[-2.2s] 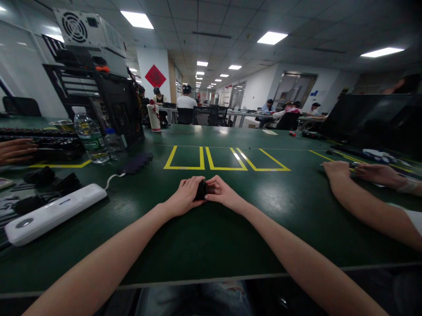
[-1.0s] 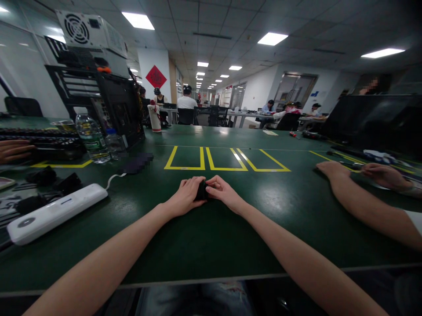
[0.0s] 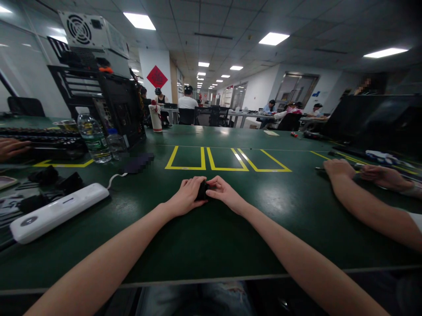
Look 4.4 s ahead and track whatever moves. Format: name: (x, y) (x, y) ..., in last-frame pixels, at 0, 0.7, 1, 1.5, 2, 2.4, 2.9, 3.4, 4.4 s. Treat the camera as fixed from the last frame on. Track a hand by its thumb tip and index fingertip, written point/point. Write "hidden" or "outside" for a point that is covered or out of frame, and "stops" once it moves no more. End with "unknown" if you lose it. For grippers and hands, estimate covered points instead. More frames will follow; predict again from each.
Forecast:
small black object: (202, 191) (202, 191) (202, 191) (190, 183) (199, 201) (131, 222) (119, 213) (208, 186) (205, 191)
left hand: (206, 201)/(208, 181) (205, 201)/(208, 180) (205, 201)/(208, 180) (198, 190)/(192, 173) (204, 213)/(211, 192) (140, 228)/(145, 211) (127, 218)/(128, 196) (214, 195)/(213, 177) (209, 200)/(210, 180)
right hand: (208, 193)/(209, 185) (208, 188)/(207, 184) (208, 196)/(207, 186) (210, 196)/(210, 183) (205, 204)/(206, 189) (214, 192)/(212, 187) (211, 193)/(209, 190) (212, 184)/(211, 182) (209, 190)/(207, 185)

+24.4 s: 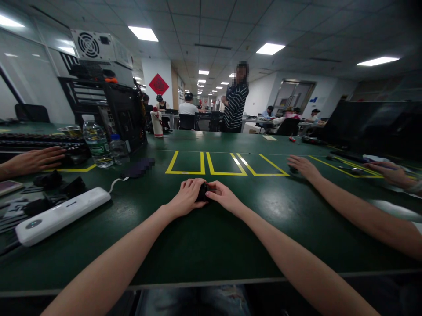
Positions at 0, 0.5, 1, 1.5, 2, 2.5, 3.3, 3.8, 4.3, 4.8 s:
small black object: (203, 193) (204, 192) (203, 192) (203, 193) (204, 193) (204, 191) (206, 199) (113, 236) (168, 197) (206, 195)
left hand: (206, 202)/(208, 184) (207, 203)/(209, 184) (206, 202)/(208, 184) (206, 203)/(208, 184) (206, 202)/(208, 184) (205, 199)/(204, 182) (204, 210)/(213, 188) (119, 240)/(131, 222) (174, 202)/(175, 191) (212, 206)/(213, 180)
right hand: (207, 195)/(207, 187) (208, 193)/(207, 186) (208, 194)/(207, 186) (208, 194)/(207, 186) (208, 195)/(207, 185) (210, 199)/(209, 185) (210, 210)/(208, 189) (219, 186)/(218, 178) (205, 197)/(203, 193) (211, 198)/(211, 189)

